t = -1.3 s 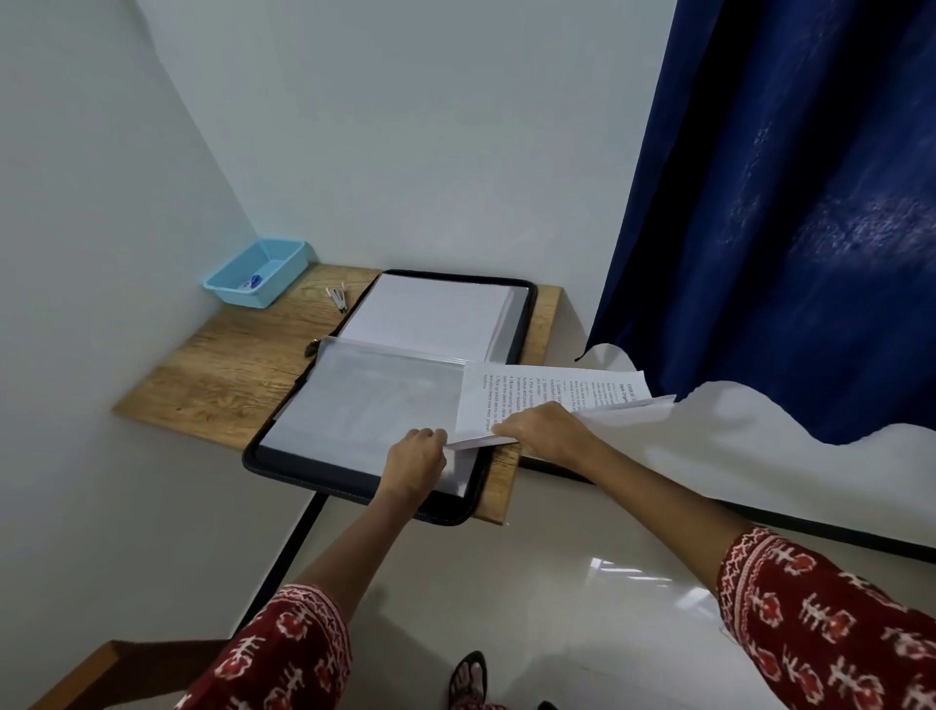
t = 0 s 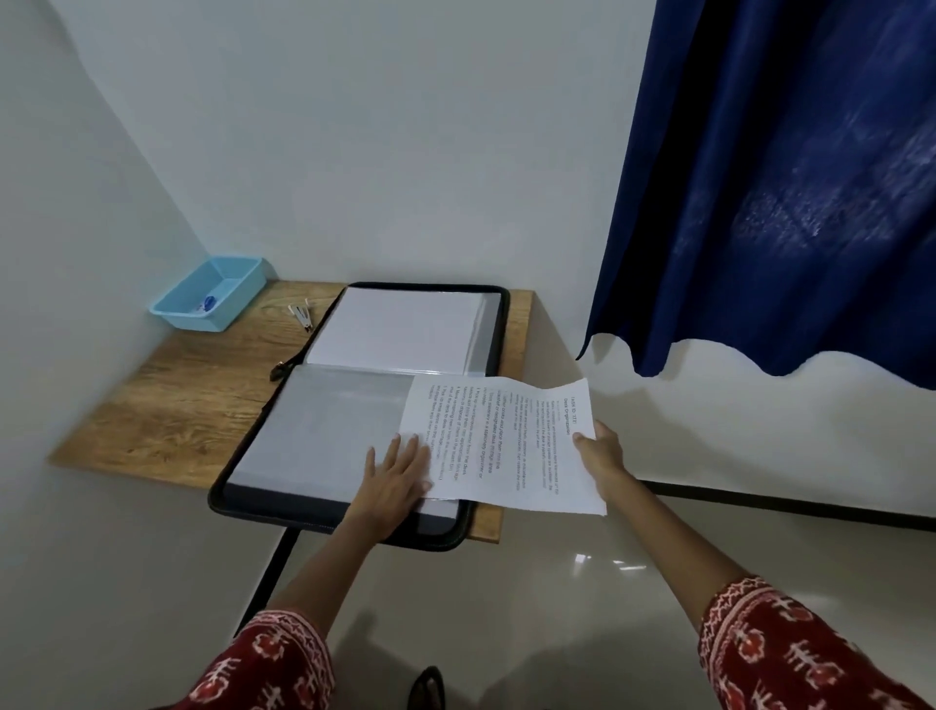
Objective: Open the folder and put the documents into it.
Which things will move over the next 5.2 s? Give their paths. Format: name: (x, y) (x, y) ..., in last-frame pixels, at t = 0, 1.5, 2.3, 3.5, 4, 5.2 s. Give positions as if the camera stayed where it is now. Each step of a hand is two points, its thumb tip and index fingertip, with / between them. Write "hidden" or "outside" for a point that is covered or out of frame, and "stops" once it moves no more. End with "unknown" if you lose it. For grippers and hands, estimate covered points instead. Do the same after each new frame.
printed paper document: (502, 444) (351, 428) (357, 429) (358, 427) (358, 427) (365, 450)
black zip folder with grey spine: (383, 388) (383, 388) (383, 388) (388, 385) (402, 390) (356, 417)
left hand: (436, 479)/(427, 442) (373, 427)/(386, 402) (352, 419)/(346, 392) (307, 372)/(298, 371) (325, 340)/(317, 336) (255, 385)/(252, 382)
right hand: (579, 436)/(572, 428) (457, 393)/(457, 405) (364, 422)/(384, 389) (446, 379)/(459, 373) (474, 324)/(492, 322) (451, 337)/(443, 331)

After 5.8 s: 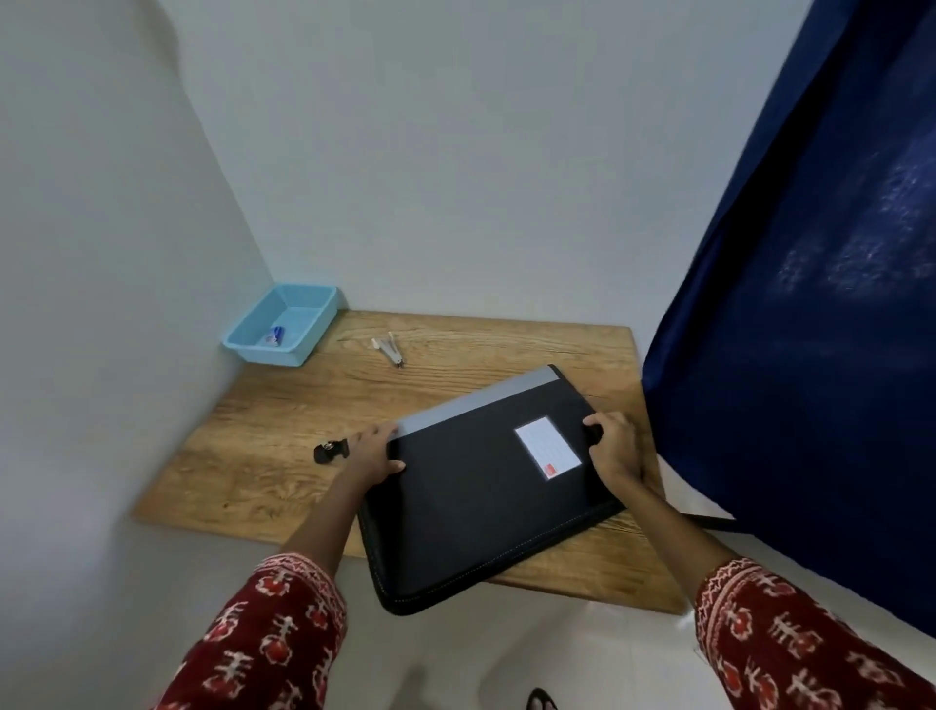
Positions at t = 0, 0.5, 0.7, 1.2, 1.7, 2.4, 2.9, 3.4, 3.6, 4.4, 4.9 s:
black zip folder with grey spine: (486, 480) (495, 453) (511, 431) (519, 434) (520, 449) (525, 453) (527, 452) (529, 450) (527, 449) (495, 446) (483, 453)
left hand: (402, 462)/(390, 423) (407, 469)/(386, 462) (427, 496)/(414, 505) (425, 549)/(424, 541) (425, 580)/(426, 564) (415, 571)/(418, 568) (423, 552)/(412, 530) (443, 526)/(453, 489) (437, 524)/(447, 484) (521, 524)/(524, 501) (453, 597)/(471, 578)
right hand: (609, 448)/(589, 424) (505, 400)/(521, 370) (504, 386)/(518, 379) (440, 511)/(457, 512) (436, 579)/(434, 560) (458, 555)/(457, 564) (476, 553)/(474, 563) (472, 542)/(473, 553) (485, 536)/(490, 548) (558, 543)/(568, 545) (557, 521)/(560, 523)

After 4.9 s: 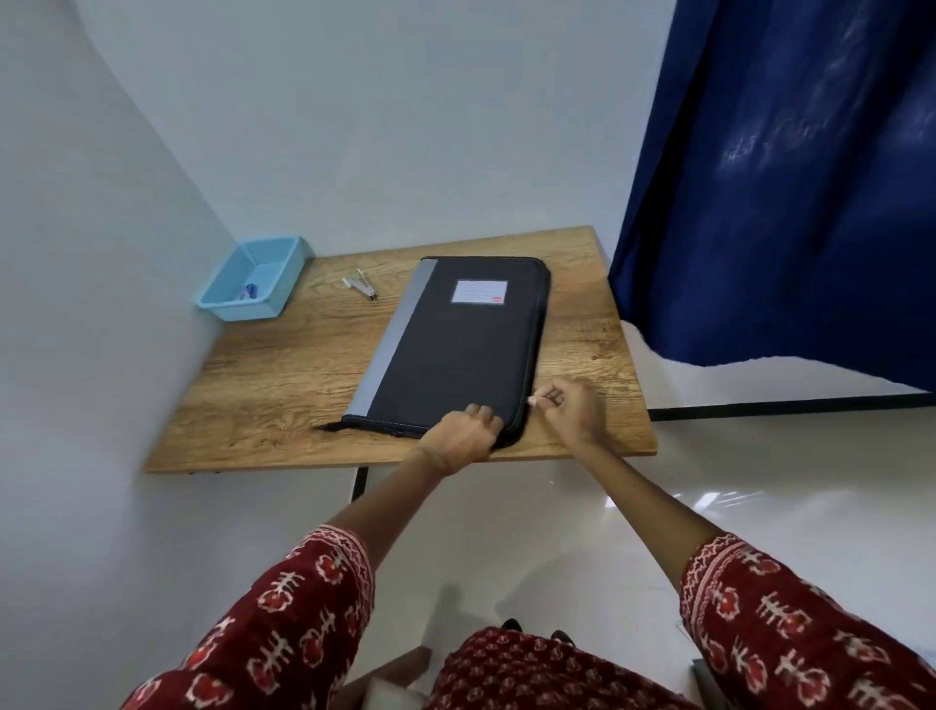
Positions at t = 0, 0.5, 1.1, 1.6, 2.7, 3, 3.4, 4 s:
black zip folder with grey spine: (458, 347) (441, 364) (430, 374) (407, 382) (386, 384) (388, 387) (390, 397) (397, 402)
left hand: (450, 477)/(464, 457) (451, 439)/(428, 427) (466, 396)/(470, 393) (506, 397)/(485, 373) (500, 409)/(467, 381) (493, 392)/(486, 397) (499, 400)/(483, 406) (375, 353)/(375, 339)
right hand: (536, 400)/(539, 401) (501, 395)/(510, 395) (569, 354)/(563, 355) (554, 380)/(555, 380) (516, 386)/(518, 392) (536, 369)/(528, 374) (541, 349)/(533, 348) (479, 372)/(511, 333)

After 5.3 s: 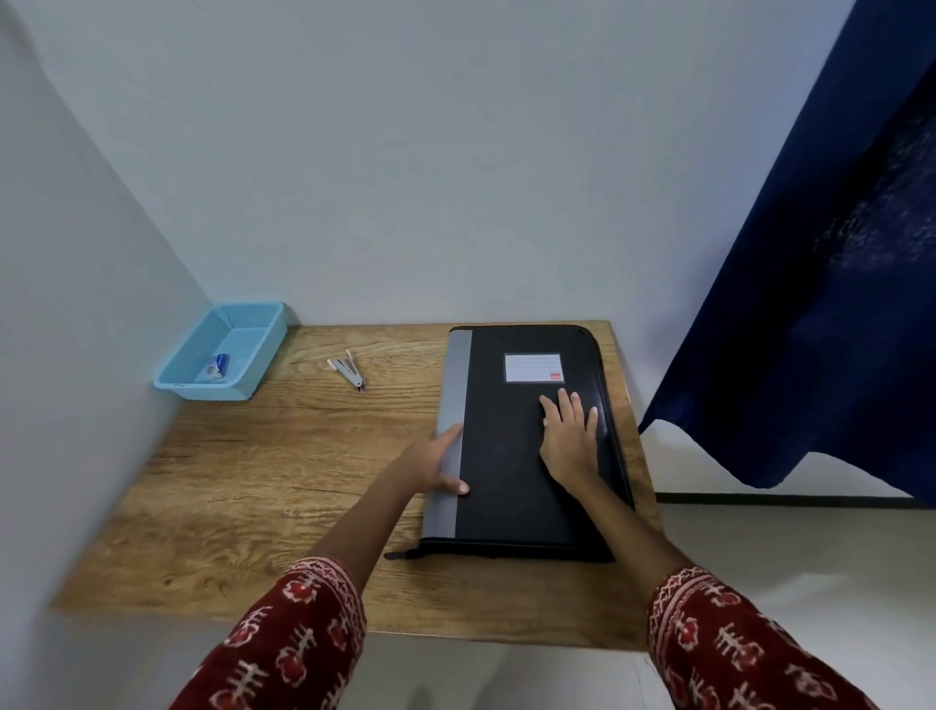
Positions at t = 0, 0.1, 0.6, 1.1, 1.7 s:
black zip folder with grey spine: (524, 436) (525, 434) (553, 416) stops
small silver stapler: (347, 370) (347, 370) (347, 370) (338, 363) (229, 343)
left hand: (468, 488)/(457, 419) (471, 486)/(460, 417) (359, 435)/(349, 416) (229, 383)/(231, 382) (166, 367)/(172, 359)
right hand: (551, 419)/(546, 393) (554, 420)/(549, 393) (451, 400)/(437, 385) (340, 369)/(344, 354) (233, 351)/(236, 334)

